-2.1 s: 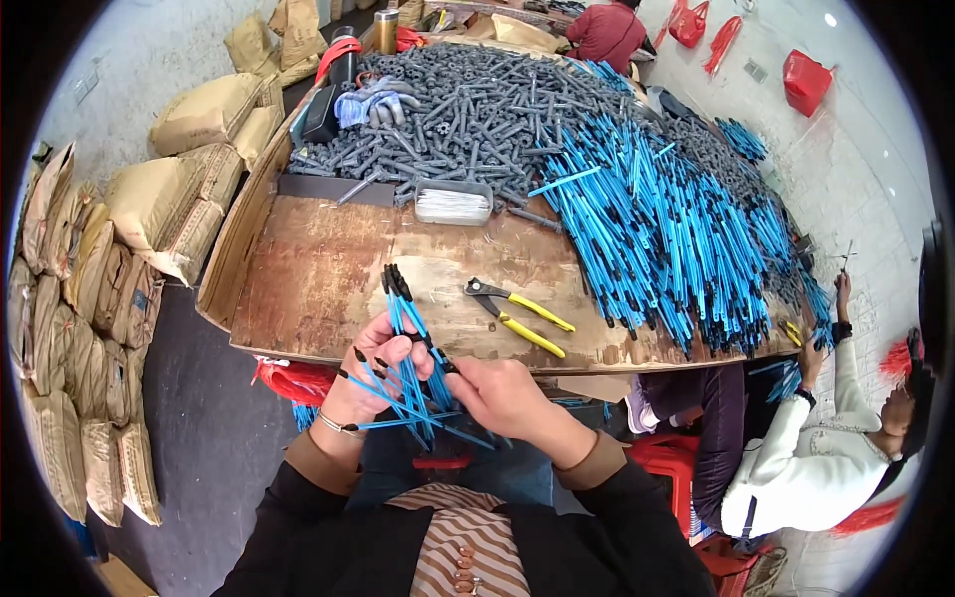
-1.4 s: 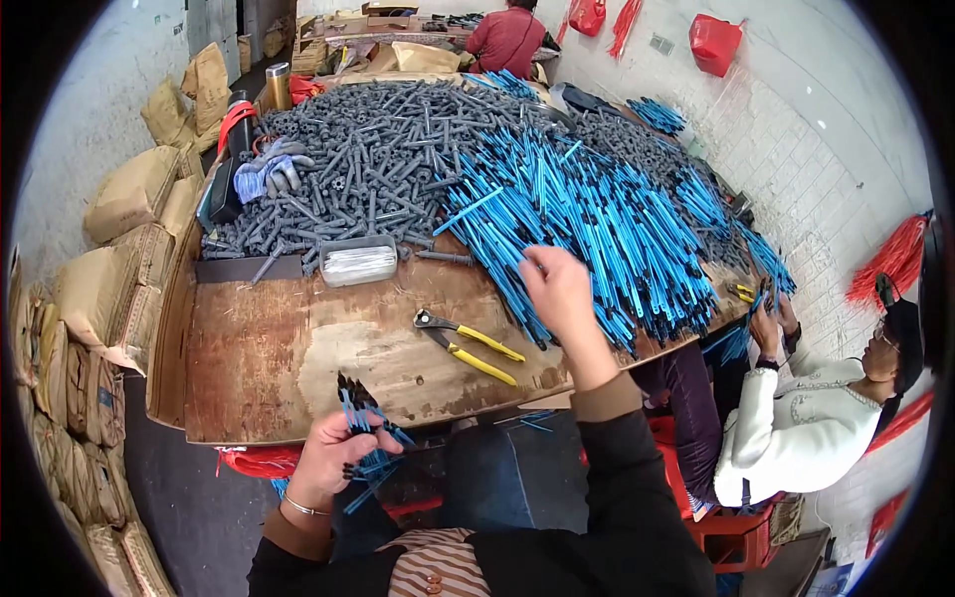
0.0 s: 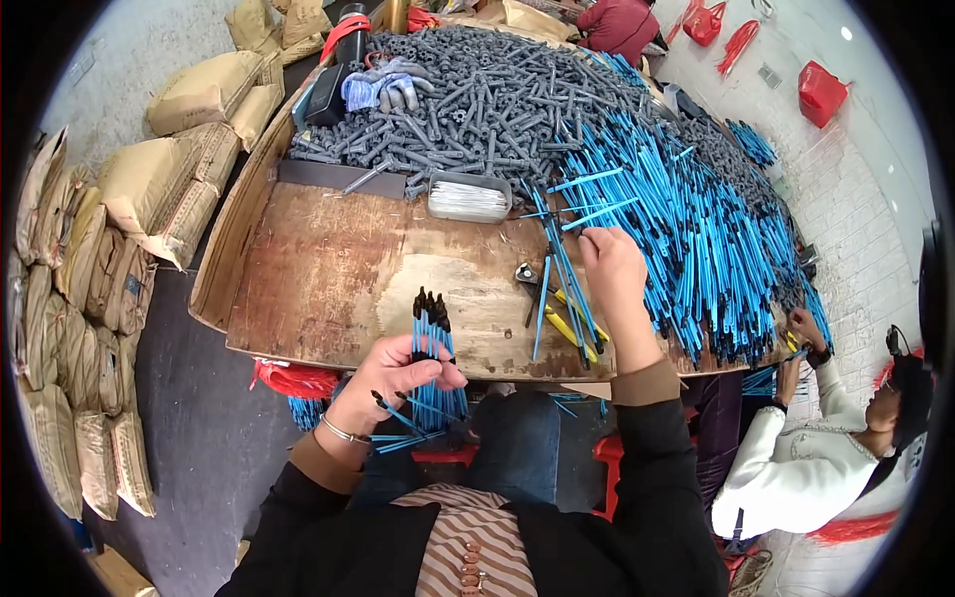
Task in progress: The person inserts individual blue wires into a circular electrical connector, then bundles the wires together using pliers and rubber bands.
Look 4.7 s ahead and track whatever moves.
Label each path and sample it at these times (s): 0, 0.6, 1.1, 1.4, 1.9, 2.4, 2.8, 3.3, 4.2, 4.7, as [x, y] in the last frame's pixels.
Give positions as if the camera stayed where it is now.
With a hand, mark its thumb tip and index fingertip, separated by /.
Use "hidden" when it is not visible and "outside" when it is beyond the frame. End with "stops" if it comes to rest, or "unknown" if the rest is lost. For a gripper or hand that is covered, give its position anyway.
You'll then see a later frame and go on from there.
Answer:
bundle of blue ribs with black tips: [433, 366] [428, 361] [451, 355] [442, 352] [450, 376] [438, 369] [424, 359] [421, 360] [440, 410] [451, 379]
blue hinged rib with black tip: [564, 284] [520, 305] [469, 330] [466, 332] [476, 349] hidden hidden hidden hidden hidden
blue hinged rib with black tip: hidden [552, 268] [552, 268] [552, 268] [552, 268] [552, 268] [557, 258] [452, 490] [467, 453] hidden
left hand: [439, 367]/[448, 358] [416, 344]/[428, 335] [441, 339]/[455, 328] [441, 340]/[450, 324] [456, 376]/[467, 359] [444, 388]/[454, 373] [424, 358]/[434, 345] [417, 344]/[426, 329] [442, 405]/[443, 381] [463, 365]/[465, 347]
right hand: [576, 244]/[591, 231] [612, 212]/[623, 218] [498, 368]/[497, 355] [512, 320]/[518, 315] [478, 358]/[497, 349] [570, 214]/[575, 189] [575, 201]/[589, 195] [607, 249]/[600, 266] [489, 393]/[486, 388] [485, 430]/[488, 418]

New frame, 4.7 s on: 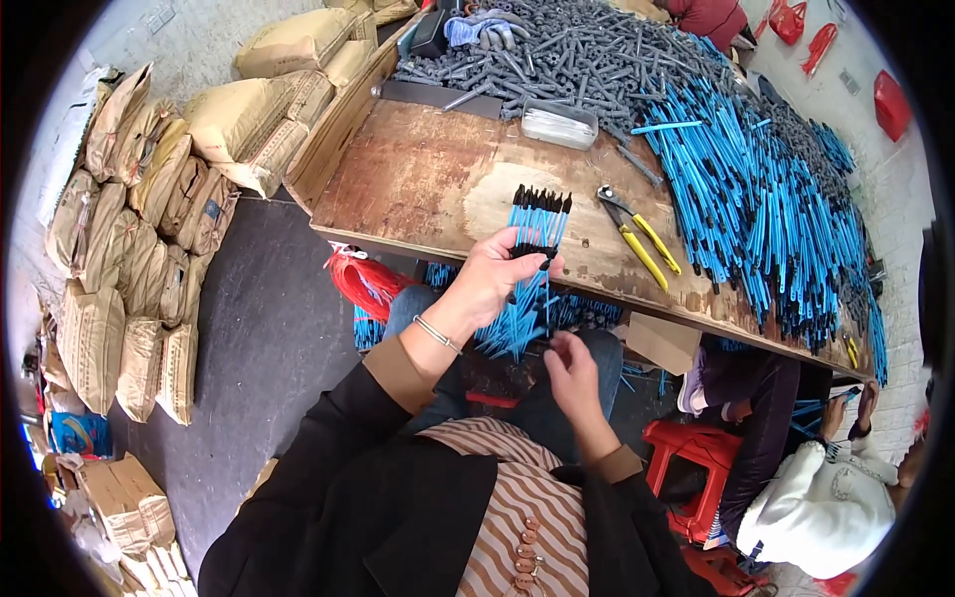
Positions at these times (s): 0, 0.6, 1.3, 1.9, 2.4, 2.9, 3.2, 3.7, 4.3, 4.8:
bundle of blue ribs with black tips: [528, 269] [525, 278] [506, 303] [509, 294] [506, 281] stops
left hand: [543, 255]/[546, 241] [544, 271]/[549, 253] [535, 276]/[545, 259] [524, 279]/[536, 267] [517, 271]/[529, 265] [521, 267]/[530, 268] [522, 264]/[533, 264] [516, 267]/[526, 259] stops
right hand: [549, 350]/[555, 338] [547, 241]/[560, 241] [514, 221]/[508, 176] [459, 439]/[444, 395] [589, 128]/[586, 122] [570, 117]/[573, 121] [577, 93]/[577, 101] [443, 415]/[444, 417] [568, 248]/[568, 242] [577, 250]/[573, 238]

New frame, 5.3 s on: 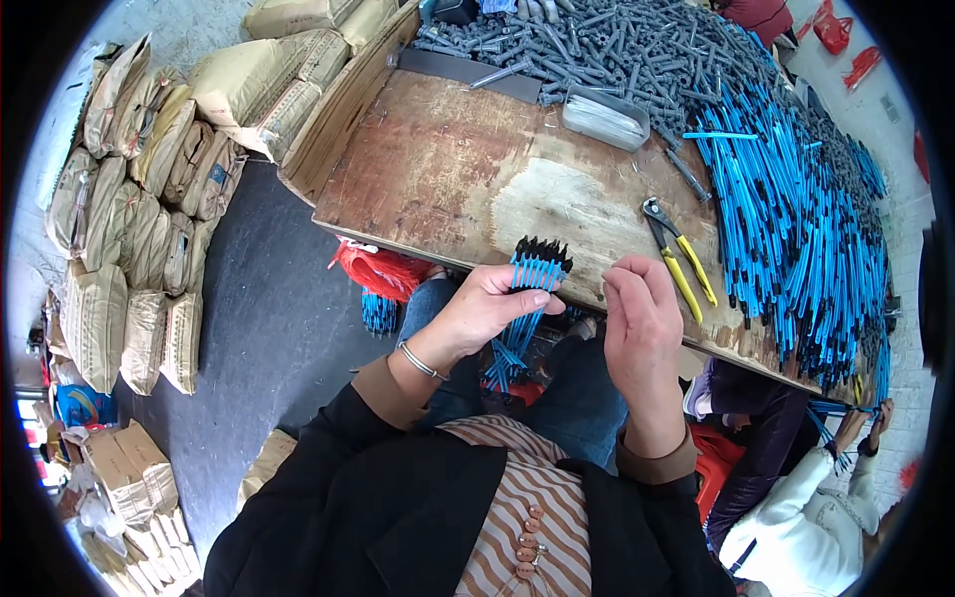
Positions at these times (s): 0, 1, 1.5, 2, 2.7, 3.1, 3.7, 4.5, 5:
thin metal wire: [589, 275] [576, 257] [575, 257] [575, 260] [572, 251] [570, 253] [564, 258] [553, 251] [561, 247]
left hand: [543, 296]/[557, 284] [545, 294]/[559, 288] [545, 294]/[559, 289] [547, 295]/[561, 290] [551, 294]/[567, 288] [547, 297]/[566, 293] [547, 301]/[564, 302] [547, 307]/[565, 303] [565, 309]/[577, 299]
right hand: [614, 285]/[613, 276] [615, 272]/[592, 251] [603, 277]/[586, 253] [605, 277]/[591, 258] [609, 275]/[591, 250] [610, 276]/[590, 250] [595, 269]/[578, 252] [593, 275]/[582, 256] [592, 268]/[585, 247]

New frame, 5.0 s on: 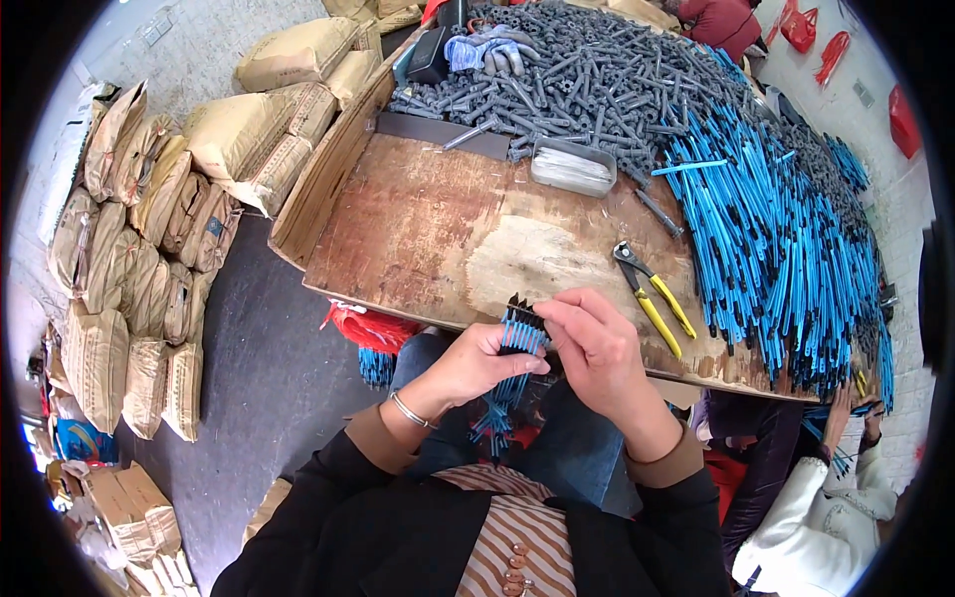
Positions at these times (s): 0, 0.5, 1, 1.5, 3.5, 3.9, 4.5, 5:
thin metal wire: [522, 309] [525, 336] [525, 341] [524, 345] [524, 367] [529, 363] [542, 356] [546, 357]
thin metal wire: hidden hidden hidden [602, 307] [569, 349] [568, 345] stops
left hand: [537, 362]/[548, 352] [520, 373]/[533, 362] [511, 368]/[523, 358] [505, 365]/[519, 350] [522, 378]/[536, 370] stops
right hand: [554, 325]/[545, 307] [552, 347]/[550, 330] [603, 314]/[607, 284] [624, 323]/[634, 299] [595, 360]/[597, 349] stops

